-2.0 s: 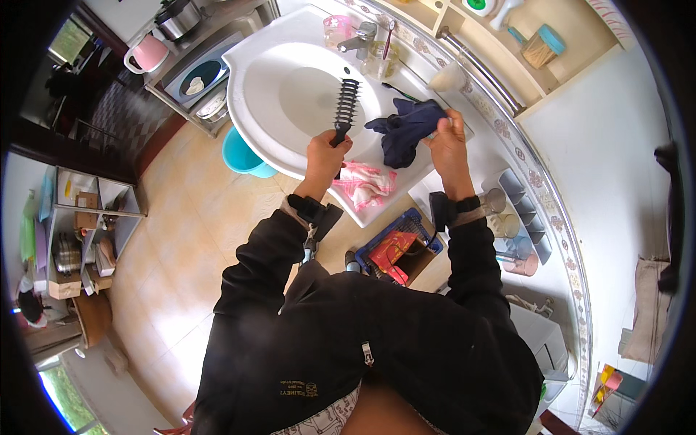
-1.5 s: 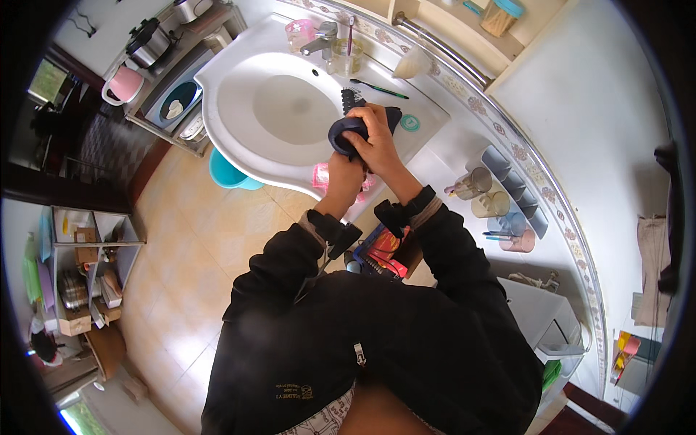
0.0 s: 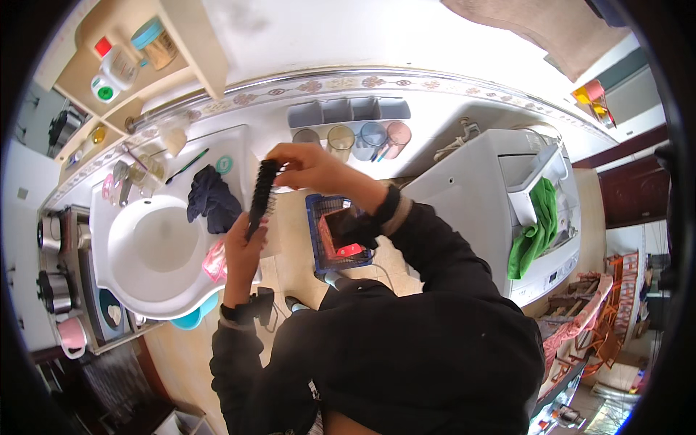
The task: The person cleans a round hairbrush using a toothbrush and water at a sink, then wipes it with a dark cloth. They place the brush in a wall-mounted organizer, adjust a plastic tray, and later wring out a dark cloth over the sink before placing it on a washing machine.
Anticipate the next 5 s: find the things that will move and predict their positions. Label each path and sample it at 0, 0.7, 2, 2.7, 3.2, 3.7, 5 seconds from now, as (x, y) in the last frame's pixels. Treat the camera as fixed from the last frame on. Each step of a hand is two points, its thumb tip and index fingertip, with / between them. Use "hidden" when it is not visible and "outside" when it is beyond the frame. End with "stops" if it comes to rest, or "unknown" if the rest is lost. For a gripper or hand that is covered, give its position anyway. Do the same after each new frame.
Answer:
black hairbrush: (262, 196) (394, 105) (403, 102) (415, 91) (387, 100) (407, 106) (398, 108)
left hand: (260, 227)/(258, 219) (283, 234)/(282, 222) (279, 258)/(281, 250) (291, 253)/(293, 246) (292, 257)/(294, 251) (295, 258)/(297, 251) (325, 124)/(324, 124)
right hand: (277, 181)/(263, 163) (405, 103)/(406, 91) (413, 100)/(419, 90) (437, 90)/(442, 86) (404, 96)/(409, 94) (420, 100)/(426, 99) (405, 105)/(407, 90)

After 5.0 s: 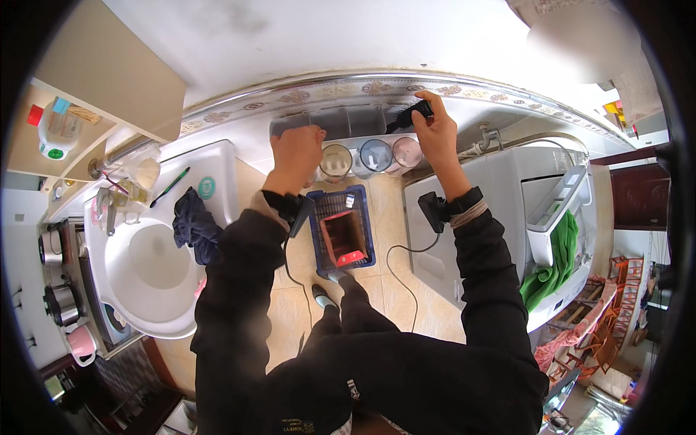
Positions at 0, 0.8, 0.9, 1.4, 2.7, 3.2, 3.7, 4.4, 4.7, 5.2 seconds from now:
black hairbrush: (408, 116) (396, 119) (396, 118) (401, 119) (392, 118) (392, 125) (392, 123) (393, 120) (399, 112) (355, 126)
left hand: (319, 136)/(317, 134) (298, 137)/(300, 139) (292, 138)/(295, 140) (298, 134)/(298, 136) (279, 141)/(271, 135) (281, 135)/(268, 128) stops
right hand: (417, 113)/(419, 94) (410, 108)/(406, 100) (410, 105)/(405, 97) (416, 111)/(421, 100) (418, 108)/(427, 107) (414, 120)/(424, 111) (414, 119)/(425, 107) (414, 119)/(422, 100) (421, 107)/(411, 87) (372, 122)/(345, 114)

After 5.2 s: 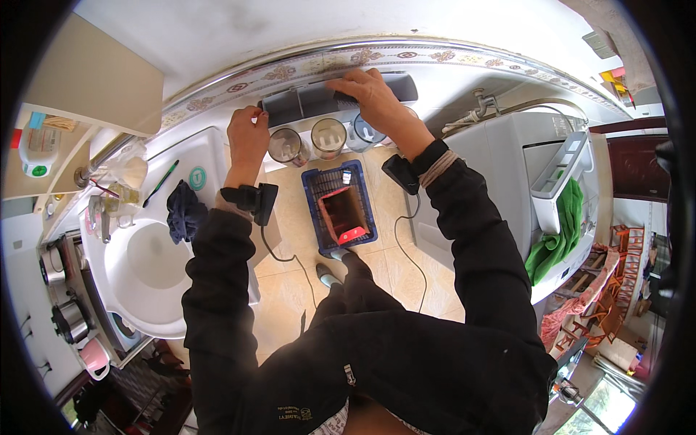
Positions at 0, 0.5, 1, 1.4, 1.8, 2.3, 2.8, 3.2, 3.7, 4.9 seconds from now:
black hairbrush: (346, 99) (345, 95) (357, 90) stops
green cloth: (560, 229) (560, 229) (560, 229) (560, 229) (572, 230) (583, 291) (570, 254) (559, 240) (580, 234) (580, 234)
white organizer tray with clear lid: (559, 176) (559, 176) (559, 176) (559, 176) (559, 176) (566, 173) (556, 172) (556, 168) (549, 168) (412, 122)
left hand: (264, 112)/(260, 111) (264, 115)/(250, 102) (281, 138)/(270, 122) (318, 228)/(319, 219) (444, 215)/(445, 205) (543, 171)/(530, 145) (530, 167)/(525, 162) (521, 199)/(522, 191) (522, 228)/(522, 220) (302, 151)/(274, 109)
right hand: (363, 94)/(334, 87) (360, 92)/(351, 82) (437, 155)/(444, 139) (552, 216)/(579, 209) (586, 231)/(586, 220) (593, 305)/(594, 290) (584, 251)/(584, 241) (563, 231)/(575, 227) (552, 277)/(567, 230) (527, 153)/(511, 142)

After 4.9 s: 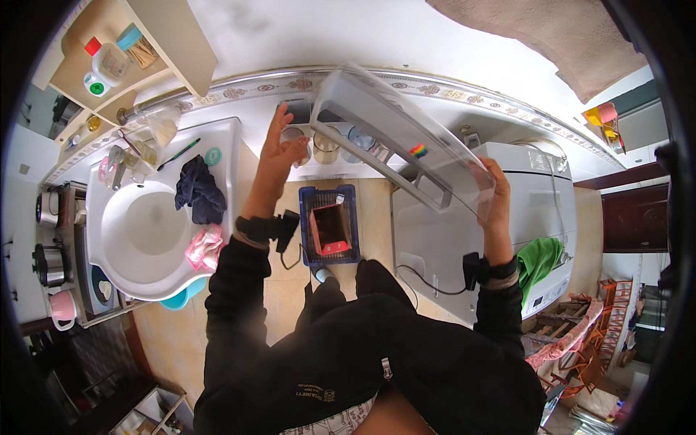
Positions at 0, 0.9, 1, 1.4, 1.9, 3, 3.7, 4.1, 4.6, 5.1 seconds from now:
white organizer tray with clear lid: (397, 141) (339, 98) (340, 96) (344, 94) (341, 94) (335, 95) (340, 92) (338, 91) (333, 92) (340, 91)
left hand: (304, 142)/(290, 108) (275, 110)/(272, 100) (277, 110)/(273, 98) (278, 109)/(274, 95) (277, 110)/(271, 102) (284, 132)/(276, 116) (361, 146)/(352, 115) (351, 145)/(353, 118) (345, 132)/(349, 125) (354, 124)/(346, 114)
right hand: (489, 168)/(477, 159) (410, 81)/(409, 77) (411, 78)/(410, 75) (411, 75)/(409, 71) (416, 65)/(408, 63) (405, 58)/(398, 53) (418, 61)/(412, 56) (406, 63)/(399, 58) (408, 64)/(403, 61) (417, 63)/(412, 60)

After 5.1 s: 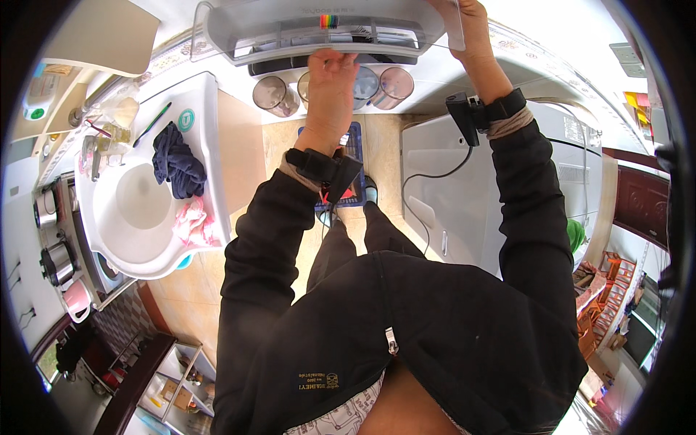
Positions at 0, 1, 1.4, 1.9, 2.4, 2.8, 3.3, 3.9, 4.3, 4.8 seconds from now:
white organizer tray with clear lid: (327, 26) (333, 36) (335, 38) (335, 39) (333, 37) (333, 37) (332, 37) (325, 40) (317, 34) (314, 32)
left hand: (350, 66)/(338, 53) (350, 63)/(337, 53) (286, 82)/(287, 78) (257, 65)/(251, 51) (246, 61)/(247, 64) (247, 62)/(243, 65) (241, 67)/(240, 66) (239, 65)/(234, 64) (239, 61)/(239, 64) (236, 61)/(233, 67)
right hand: outside (424, 10)/outside (431, 8)/(427, 1) (432, 13)/(430, 4) (429, 11)/(426, 5) (427, 12)/(423, 7) (418, 54)/(427, 46) (410, 61)/(425, 44) (393, 68)/(410, 36) (389, 62)/(403, 30)

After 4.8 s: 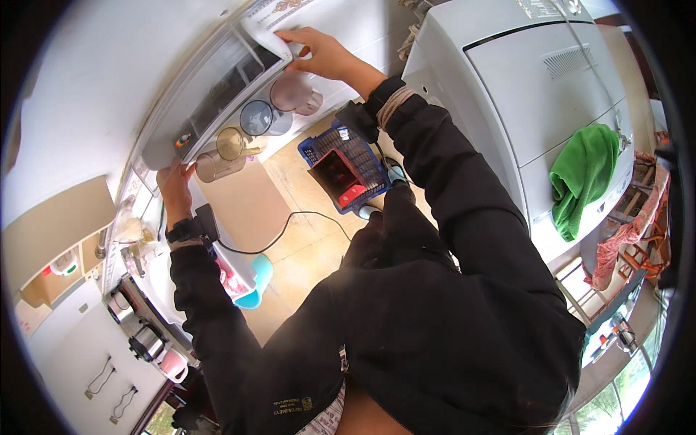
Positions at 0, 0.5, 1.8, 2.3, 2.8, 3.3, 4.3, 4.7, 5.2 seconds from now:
white organizer tray with clear lid: (209, 96) (212, 95) (217, 102) (219, 100) (221, 95) (222, 93) (208, 103) (218, 95) (224, 91)
left hand: (178, 153)/(179, 158) (175, 156)/(176, 150) (182, 156)/(184, 159) (186, 154)/(191, 156) (187, 152)/(187, 145) (194, 153)/(191, 145) (180, 160)/(152, 146) (196, 151)/(167, 139) (201, 148)/(189, 138)
right hand: (288, 69)/(275, 34) (285, 73)/(270, 39) (288, 68)/(280, 33) (293, 61)/(281, 28) (295, 62)/(279, 31) (295, 61)/(290, 39) (293, 67)/(280, 16) (301, 56)/(297, 19) (300, 50)/(300, 32)

